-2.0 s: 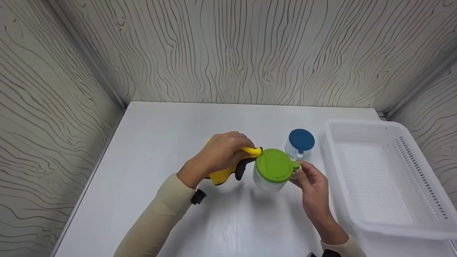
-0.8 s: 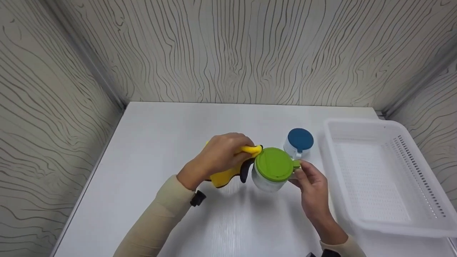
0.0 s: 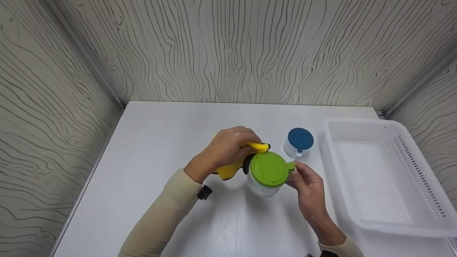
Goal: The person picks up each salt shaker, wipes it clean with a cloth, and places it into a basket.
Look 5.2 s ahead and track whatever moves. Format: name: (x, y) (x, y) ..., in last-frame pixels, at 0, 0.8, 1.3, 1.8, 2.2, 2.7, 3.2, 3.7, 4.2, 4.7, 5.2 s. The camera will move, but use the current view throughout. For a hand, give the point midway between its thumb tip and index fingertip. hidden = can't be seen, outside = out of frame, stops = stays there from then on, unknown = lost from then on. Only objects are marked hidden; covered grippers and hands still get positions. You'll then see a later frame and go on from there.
green-lidded salt shaker: (268, 173) (264, 176) (263, 176) (262, 177) (263, 177) (265, 174) (269, 173) (273, 170) (277, 168) (277, 168) (274, 170)
yellow cloth with dark trim: (232, 166) (236, 164) (237, 163) (238, 155) (239, 154) (237, 162) (236, 162) (233, 167) (232, 173) (232, 174) (231, 169)
left hand: (265, 154) (274, 156) (279, 157) (284, 160) (282, 159) (274, 155) (268, 154) (263, 156) (260, 165) (261, 165) (261, 159)
right hand: (292, 173) (289, 174) (288, 175) (288, 174) (288, 174) (290, 174) (294, 172) (299, 171) (301, 170) (302, 169) (298, 170)

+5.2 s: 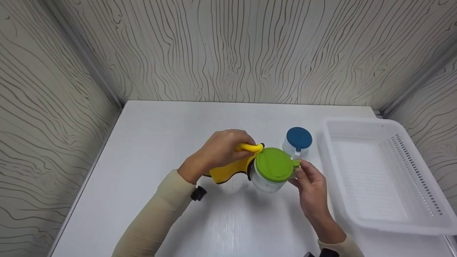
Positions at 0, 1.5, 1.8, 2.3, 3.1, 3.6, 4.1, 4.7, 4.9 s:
green-lidded salt shaker: (273, 169) (261, 178) (261, 178) (265, 176) (272, 170) (276, 167) stops
yellow cloth with dark trim: (230, 168) (240, 163) (239, 166) (236, 164) (230, 170) (231, 171) (232, 165) (230, 169) (230, 171)
left hand: (260, 158) (284, 160) (282, 159) (274, 155) (260, 157) (259, 161) (254, 161) (254, 163) (259, 165)
right hand: (297, 169) (286, 173) (287, 174) (290, 175) unknown

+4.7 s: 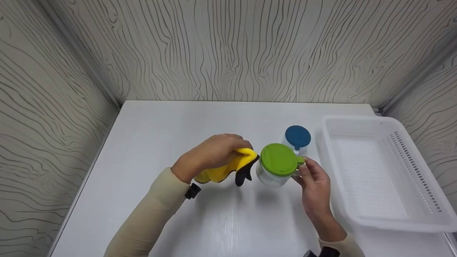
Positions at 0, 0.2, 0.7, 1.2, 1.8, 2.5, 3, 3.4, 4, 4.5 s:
green-lidded salt shaker: (277, 164) (277, 165) (282, 165) (275, 174) (266, 185) (267, 178) (267, 175) (267, 173) (268, 171) (273, 171)
yellow cloth with dark trim: (228, 168) (228, 170) (249, 177) (247, 159) (245, 151) (243, 139) (242, 131) (237, 126) (224, 126) (222, 140)
left hand: (253, 162) (258, 164) (276, 177) (283, 175) (282, 175) (282, 166) (281, 155) (275, 148) (264, 142) (264, 162)
right hand: (302, 166) (301, 167) (296, 169) (294, 169) (293, 170) (292, 170) (291, 172) (291, 173) (292, 173) (295, 171)

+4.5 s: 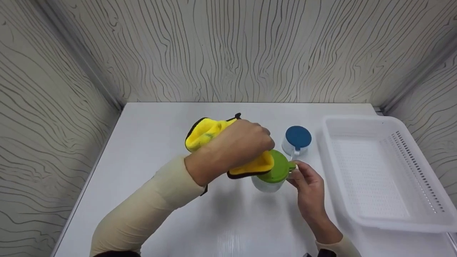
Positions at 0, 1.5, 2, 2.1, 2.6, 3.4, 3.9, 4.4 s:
green-lidded salt shaker: (273, 171) (269, 188) (267, 177) (267, 176) (267, 174) (270, 170) (277, 170) (287, 170)
yellow cloth with dark trim: (221, 141) (244, 154) (238, 144) (237, 143) (233, 141) (220, 166) (236, 178) (245, 168)
left hand: (264, 162) (280, 172) (275, 156) (273, 154) (259, 141) (247, 169) (268, 182) (280, 178)

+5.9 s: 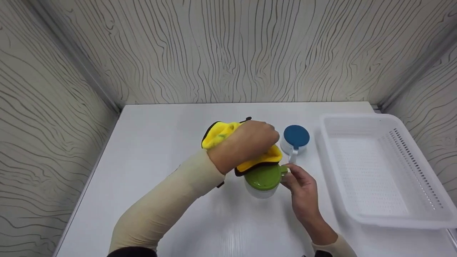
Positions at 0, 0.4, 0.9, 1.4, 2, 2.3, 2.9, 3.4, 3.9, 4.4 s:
green-lidded salt shaker: (263, 179) (264, 178) (266, 178) (271, 176) (277, 175) (280, 174) (284, 173) (296, 163) (327, 141) (347, 127)
yellow cloth with dark trim: (236, 144) (234, 143) (240, 151) (225, 170) (204, 181) (186, 184) (164, 187) stops
left hand: (271, 155) (265, 146) (260, 147) (246, 160) (222, 170) (204, 174) (182, 177) (182, 180) stops
right hand: (287, 175) (288, 177) (292, 177) (296, 175) (301, 175) (305, 175) (310, 173) (324, 164) (357, 142) (376, 128)

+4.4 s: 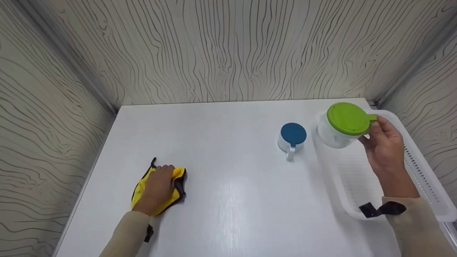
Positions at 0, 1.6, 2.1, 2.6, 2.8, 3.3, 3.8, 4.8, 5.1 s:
green-lidded salt shaker: (343, 124) (347, 139) (348, 138) (349, 138) (347, 137) (343, 138) stops
right hand: (372, 125) (369, 138) unknown

